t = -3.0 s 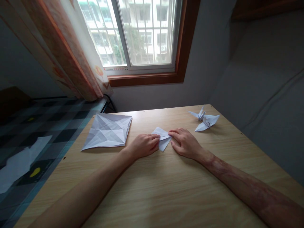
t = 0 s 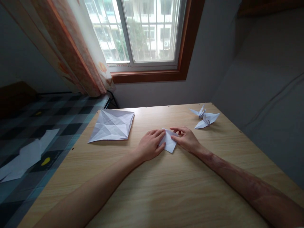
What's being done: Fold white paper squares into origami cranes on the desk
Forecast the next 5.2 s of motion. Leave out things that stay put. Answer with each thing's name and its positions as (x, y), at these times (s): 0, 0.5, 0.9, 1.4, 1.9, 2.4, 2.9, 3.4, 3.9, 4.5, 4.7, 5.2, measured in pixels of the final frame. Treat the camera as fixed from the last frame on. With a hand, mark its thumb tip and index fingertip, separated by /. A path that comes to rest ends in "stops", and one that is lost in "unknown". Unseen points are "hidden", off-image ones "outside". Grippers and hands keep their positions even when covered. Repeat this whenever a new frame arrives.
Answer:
small folded white origami paper: (169, 141) (163, 139) (163, 140) (164, 140) (162, 137) (162, 137) (163, 139) stops
left hand: (165, 144)/(168, 134) (162, 141)/(164, 131) (162, 140)/(163, 129) (162, 141)/(162, 128) (161, 137)/(157, 125) (158, 136)/(157, 125) (158, 134)/(161, 133) (160, 139)/(164, 130) (162, 140)/(166, 135) (160, 141)/(164, 130) (161, 141)/(164, 131) (160, 140)/(165, 133)
right hand: (172, 136)/(170, 130) (169, 140)/(161, 134) (172, 143)/(163, 138) (175, 142)/(171, 144) (171, 143)/(165, 141) (169, 142)/(165, 141) (170, 143)/(164, 141) (170, 142)/(162, 139) (170, 142)/(162, 136) (170, 148)/(162, 146) (170, 146)/(162, 144) (169, 150)/(163, 142)

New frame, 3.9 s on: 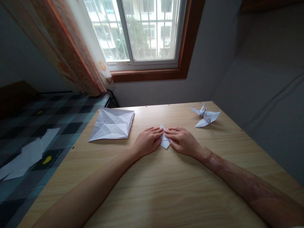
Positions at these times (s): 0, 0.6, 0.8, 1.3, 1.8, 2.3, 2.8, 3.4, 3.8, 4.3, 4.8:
left hand: (162, 139)/(167, 134) (160, 140)/(164, 129) (161, 140)/(165, 129) (160, 138)/(165, 132) (162, 143)/(162, 144) (161, 138)/(160, 140) (161, 137)/(165, 137) (159, 139)/(164, 140) (157, 139)/(163, 141) (158, 139)/(163, 141) (158, 145)/(165, 146)
right hand: (170, 141)/(162, 135) (171, 146)/(162, 145) (170, 145)/(162, 143) (169, 148)/(163, 141) (169, 145)/(166, 144) (170, 139)/(170, 141) (171, 141)/(163, 140) (173, 142)/(164, 140) (171, 140)/(168, 142) (171, 141)/(170, 143) (170, 143)/(165, 144)

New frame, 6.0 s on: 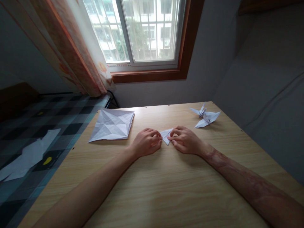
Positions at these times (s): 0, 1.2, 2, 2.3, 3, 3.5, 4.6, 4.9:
small folded white origami paper: (166, 136) (164, 136) (164, 136) (163, 136) (162, 131) stops
left hand: (161, 142)/(163, 142) (160, 138)/(162, 134) (155, 137)/(163, 133) (162, 143)/(161, 138) (158, 136)/(159, 138) (162, 139)/(159, 139) (160, 141)/(160, 140) (158, 138)/(158, 139)
right hand: (173, 141)/(167, 142) (170, 140)/(168, 136) (170, 141)/(166, 133) stops

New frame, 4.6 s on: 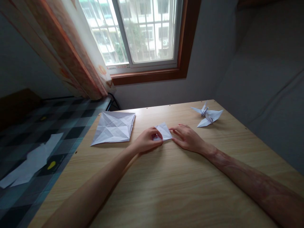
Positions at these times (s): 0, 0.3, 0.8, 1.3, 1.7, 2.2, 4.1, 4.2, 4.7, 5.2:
small folded white origami paper: (163, 132) (163, 132) (161, 130) (158, 132) stops
left hand: (162, 141)/(162, 141) (160, 139)/(160, 140) (157, 134)/(155, 136) (154, 131)/(151, 130) (153, 131)/(152, 131) (150, 129)/(149, 130) (153, 138)/(154, 132) (153, 138)/(154, 133) (153, 139)/(153, 138) (152, 138)/(153, 134)
right hand: (173, 138)/(169, 132) (174, 139)/(168, 132) (173, 144)/(165, 137) (172, 150)/(163, 141) (173, 153)/(162, 144) (172, 154)/(162, 145) (171, 151)/(165, 144) stops

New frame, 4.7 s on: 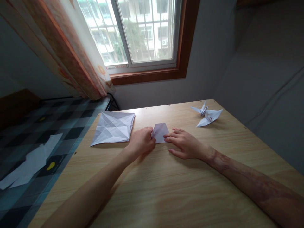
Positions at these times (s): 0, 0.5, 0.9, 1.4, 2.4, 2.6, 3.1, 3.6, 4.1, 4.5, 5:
left hand: (152, 139)/(153, 138) (152, 138)/(152, 134) (149, 130)/(147, 130) (145, 124)/(145, 124) (155, 130)/(150, 128) (156, 129)/(150, 129) (148, 127)/(148, 126) (149, 127)/(152, 127) (153, 129)/(153, 126) (155, 131)/(155, 132) (161, 138)/(163, 133)
right hand: (170, 151)/(165, 143) (170, 151)/(164, 143) (170, 151)/(163, 143) (171, 147)/(164, 143) (171, 141)/(171, 143) (171, 141)/(171, 143) (171, 142)/(171, 144) (172, 143)/(163, 140) (171, 143)/(164, 143) (171, 148)/(165, 144) (171, 149)/(164, 144)

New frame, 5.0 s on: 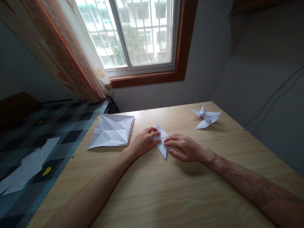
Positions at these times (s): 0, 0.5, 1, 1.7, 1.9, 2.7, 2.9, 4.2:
small folded white origami paper: (162, 141) (163, 142) (166, 146) (165, 143) (164, 140) (164, 135) (165, 137) (165, 142)
left hand: (161, 141)/(163, 136) (164, 147)/(165, 136) (166, 155)/(168, 143) (162, 153)/(166, 148) (162, 153)/(165, 143) (160, 135)/(161, 135) (161, 137)/(161, 134) (162, 147)/(162, 144)
right hand: (170, 152)/(163, 147) (171, 144)/(161, 135) (173, 142)/(164, 131) (173, 138)/(168, 129) (174, 137)/(169, 128) (175, 134)/(171, 129) (175, 134)/(171, 130) (172, 147)/(165, 144)

